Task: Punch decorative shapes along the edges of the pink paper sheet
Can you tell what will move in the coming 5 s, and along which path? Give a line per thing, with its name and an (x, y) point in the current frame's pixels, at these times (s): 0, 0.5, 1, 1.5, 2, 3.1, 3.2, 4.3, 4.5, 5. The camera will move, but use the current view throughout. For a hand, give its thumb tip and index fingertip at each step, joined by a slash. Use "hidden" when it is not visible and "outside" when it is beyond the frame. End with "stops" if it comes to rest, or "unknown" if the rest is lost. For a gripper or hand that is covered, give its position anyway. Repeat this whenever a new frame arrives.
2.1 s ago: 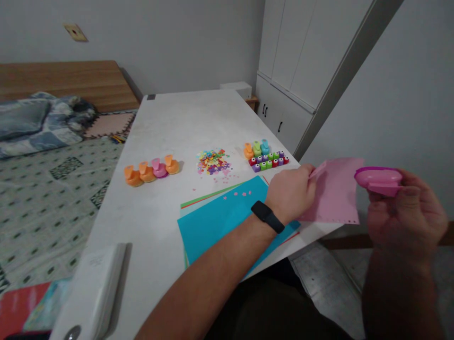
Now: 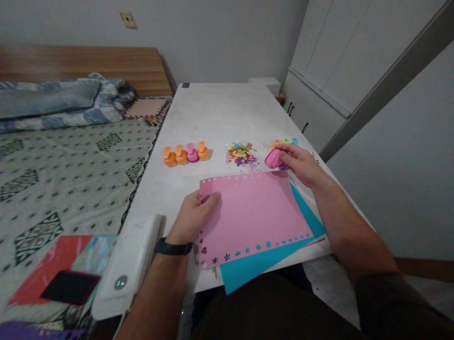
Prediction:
pink paper sheet: (250, 215) (253, 218) (252, 218) (251, 217) (257, 220) (258, 220) (258, 221) (260, 234) (257, 225) (253, 218)
pink craft punch: (275, 158) (270, 168) stops
right hand: (280, 154)/(275, 149) (272, 163)/(268, 158) (272, 164)/(268, 159) (274, 162)/(270, 159) (275, 162)/(271, 159) (274, 163)/(271, 160) (275, 163)/(271, 159) (275, 162)/(272, 157) (276, 162)/(272, 158) (272, 165)/(268, 160)

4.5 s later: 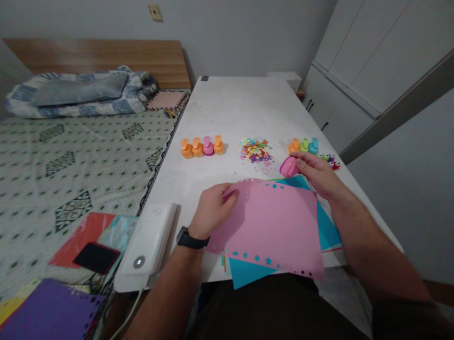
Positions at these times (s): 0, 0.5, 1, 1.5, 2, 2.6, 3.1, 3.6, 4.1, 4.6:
pink paper sheet: (270, 225) (267, 217) (265, 217) (265, 216) (265, 216) stops
pink craft punch: (289, 167) (288, 169) (286, 171) (287, 170) (287, 171) (286, 180) stops
right hand: (295, 161)/(290, 156) (291, 164)/(287, 158) (289, 166)/(284, 161) (290, 166)/(285, 160) (293, 164)/(286, 161) (288, 174)/(280, 168) (283, 182)/(278, 170) (284, 183)/(279, 174) stops

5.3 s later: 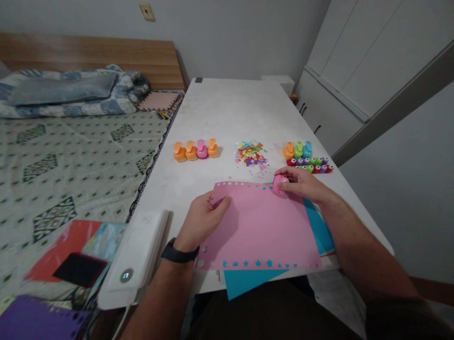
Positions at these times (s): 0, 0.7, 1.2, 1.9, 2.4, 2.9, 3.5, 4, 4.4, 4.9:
pink paper sheet: (258, 225) (260, 225) (271, 249) (269, 255) (266, 255) (269, 255) (268, 253) (265, 248) (261, 235) (259, 231)
pink craft punch: (280, 184) (289, 170) (282, 184) (286, 174) (286, 186) (274, 187) (279, 185) (282, 184) (291, 173) (291, 172)
left hand: (230, 198)/(227, 205) (231, 199)/(231, 202) (240, 213)/(237, 217) (239, 216)/(232, 222) (238, 215)/(232, 221) (239, 216)/(236, 219) (239, 214)/(237, 217) (235, 207)/(237, 210) (230, 201)/(229, 208) (226, 197)/(220, 183)
right hand: (278, 186)/(275, 177) (288, 166)/(289, 159) (282, 172)/(280, 174) (290, 164)/(283, 166) (287, 173)/(281, 178) (276, 173)/(268, 178) (282, 174)/(276, 178) (287, 174)/(280, 176) (299, 162)/(293, 167) (297, 161)/(292, 165)

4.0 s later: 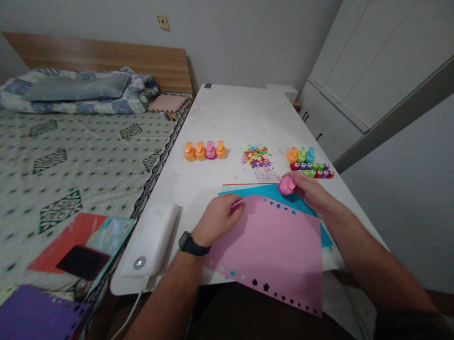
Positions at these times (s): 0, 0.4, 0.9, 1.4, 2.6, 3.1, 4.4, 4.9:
pink paper sheet: (270, 244) (266, 232) (264, 227) (268, 227) (269, 231) (267, 231) (267, 234) (268, 234)
pink craft punch: (287, 185) (296, 175) (295, 174) (291, 175) (267, 159) (230, 153) (192, 170) (186, 165)
left hand: (243, 205)/(244, 207) (238, 198)/(236, 205) (234, 195)/(229, 181) (239, 192)/(236, 179) (243, 191)/(242, 193) (242, 190)/(242, 192) (243, 190)/(246, 188) (241, 192)/(243, 192)
right hand: (292, 176)/(285, 178) (303, 165)/(298, 170) (302, 164)/(297, 167) (297, 166)/(292, 167) (265, 152)/(268, 151) (225, 145)/(231, 151) (186, 167)/(193, 169) (185, 152)/(195, 160)

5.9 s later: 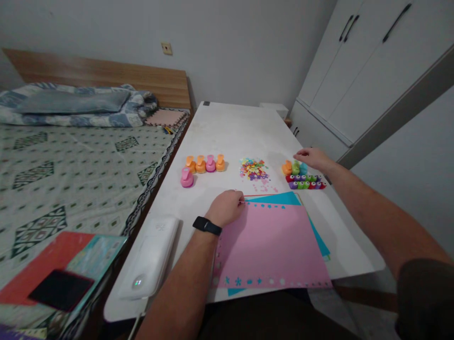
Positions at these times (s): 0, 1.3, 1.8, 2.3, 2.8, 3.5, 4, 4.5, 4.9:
pink paper sheet: (270, 241) (272, 239) (275, 243) (277, 249) (278, 250) (278, 251) (269, 236) (266, 233) (264, 233)
orange craft punch: (287, 168) (282, 191) (280, 205) (254, 244) (249, 248) (258, 235) (289, 186) stops
left hand: (242, 203)/(242, 204) (248, 200)/(246, 202) (250, 200)/(248, 203) (253, 204)/(249, 205) (250, 204)/(250, 206) (253, 205)/(251, 206) (245, 199)/(246, 201) (239, 199)/(240, 202) (238, 199)/(239, 201)
right hand: (294, 157)/(297, 157) (286, 187)/(290, 189) (278, 196)/(275, 195) (238, 243)/(220, 222) (239, 260)/(216, 234) (251, 238)/(235, 212) (292, 188)/(286, 177) (289, 186)/(283, 178) (288, 186)/(282, 178)

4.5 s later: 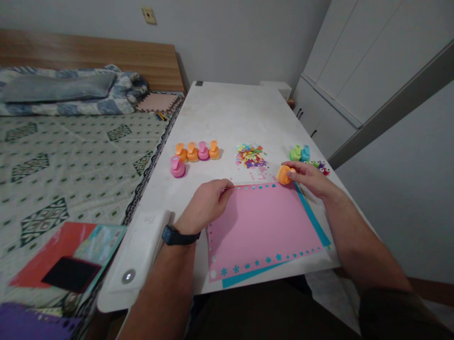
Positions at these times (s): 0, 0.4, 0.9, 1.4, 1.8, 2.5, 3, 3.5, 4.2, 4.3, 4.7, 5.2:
orange craft punch: (285, 175) (285, 175) (285, 175) (285, 175) (284, 175) (286, 174) (286, 175) (286, 175) (286, 177) (286, 178) (286, 183) (285, 184)
right hand: (287, 174)/(281, 166) (287, 174)/(281, 165) (287, 174)/(280, 166) (286, 173)/(280, 166) (287, 172)/(281, 167) (291, 169)/(284, 166) (292, 169)/(284, 167) (291, 169)/(285, 167) (291, 172)/(284, 168) (290, 175)/(283, 169) (286, 181)/(280, 175) (285, 182)/(279, 177)

